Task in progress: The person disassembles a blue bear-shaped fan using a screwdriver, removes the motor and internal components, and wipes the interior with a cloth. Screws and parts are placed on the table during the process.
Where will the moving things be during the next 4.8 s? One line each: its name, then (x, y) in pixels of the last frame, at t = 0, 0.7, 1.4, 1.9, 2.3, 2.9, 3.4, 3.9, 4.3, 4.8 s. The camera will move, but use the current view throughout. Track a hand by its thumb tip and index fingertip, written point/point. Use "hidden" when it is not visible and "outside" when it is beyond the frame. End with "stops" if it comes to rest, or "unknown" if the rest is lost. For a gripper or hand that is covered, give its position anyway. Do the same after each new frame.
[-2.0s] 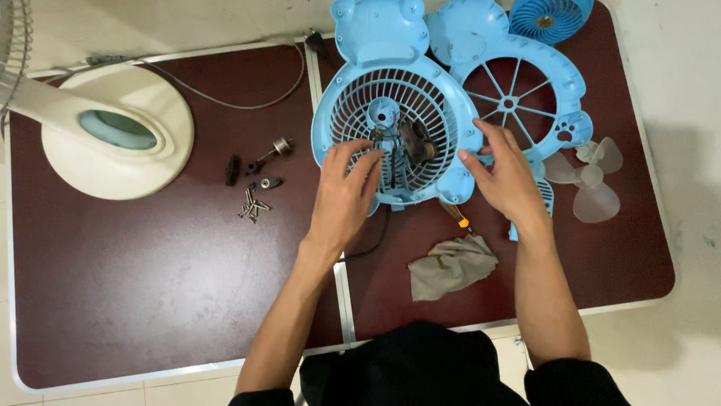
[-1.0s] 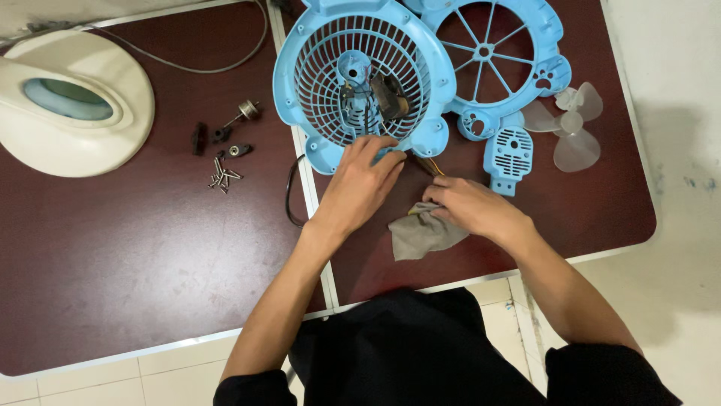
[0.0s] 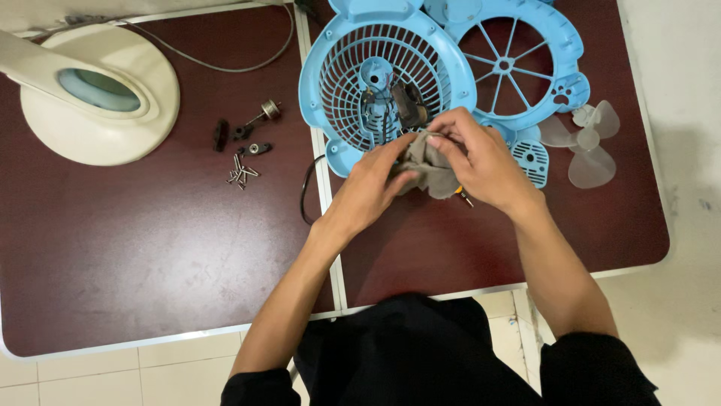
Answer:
grey cleaning cloth: (428, 165) (428, 145) (411, 124) (416, 120) (447, 72) (399, 77) (402, 87) (410, 71) (410, 73) (396, 97)
blue bear-shaped fan housing with dense grille: (385, 83) (385, 83) (385, 83) (385, 83) (386, 78) (394, 75) (391, 76) (389, 78) (387, 78) (393, 70)
left hand: (417, 176)/(412, 132) (390, 140)/(386, 137) (386, 96)/(385, 96) (382, 90)/(395, 80) (343, 84)/(339, 69) (344, 107)/(341, 85) (341, 107)/(329, 74) (324, 122)/(327, 76) (327, 126)/(333, 76) (335, 107)/(345, 77)
right hand: (432, 141)/(436, 128) (450, 100)/(457, 111) (424, 108)/(413, 86) (409, 118)/(408, 82) (446, 65)/(464, 45) (394, 109)/(390, 81) (401, 124)/(396, 85) (419, 111)/(404, 73) (422, 102)/(408, 72) (399, 118)/(389, 101)

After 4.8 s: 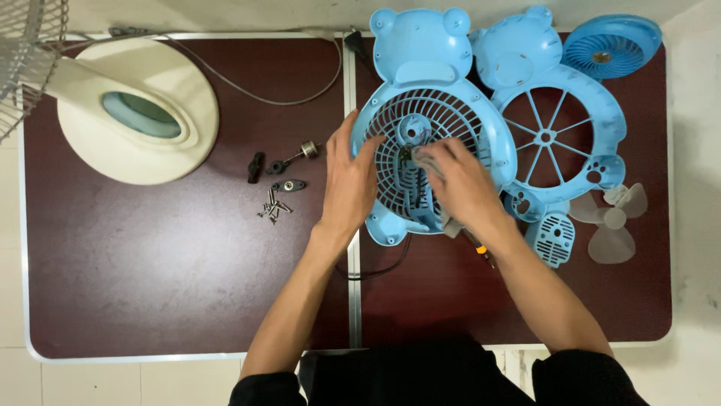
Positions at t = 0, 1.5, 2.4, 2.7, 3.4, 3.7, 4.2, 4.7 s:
grey cleaning cloth: (430, 169) (434, 158) (418, 163) (422, 178) (416, 181) (412, 176) (413, 175) (411, 166)
left hand: (365, 162)/(379, 137) (386, 177)/(401, 152) (382, 186)/(389, 167) stops
right hand: (428, 178)/(419, 159) (437, 146)/(430, 123) (430, 166)/(411, 146) (425, 194)/(419, 175) (413, 164)/(406, 155) (411, 163)/(404, 148) (412, 158)/(403, 141) (412, 147)/(405, 132)

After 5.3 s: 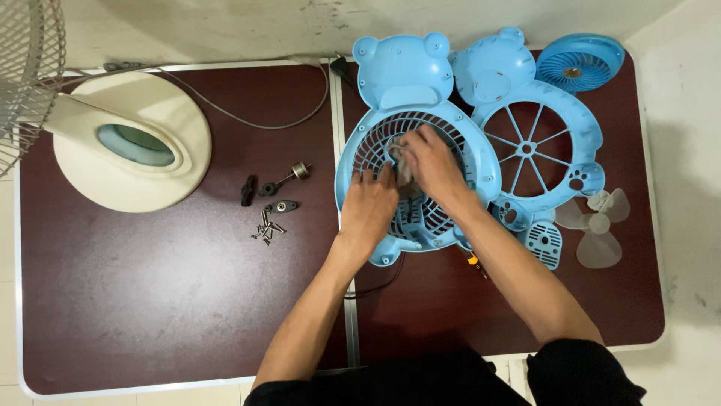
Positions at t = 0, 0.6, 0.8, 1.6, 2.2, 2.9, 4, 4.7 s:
right hand: (404, 154)/(404, 143) (408, 159)/(399, 141) (405, 169)/(390, 149) (404, 167)/(394, 145) (406, 171)/(408, 166) (413, 174)/(404, 162) (410, 166)/(410, 145) (410, 168)/(404, 152)

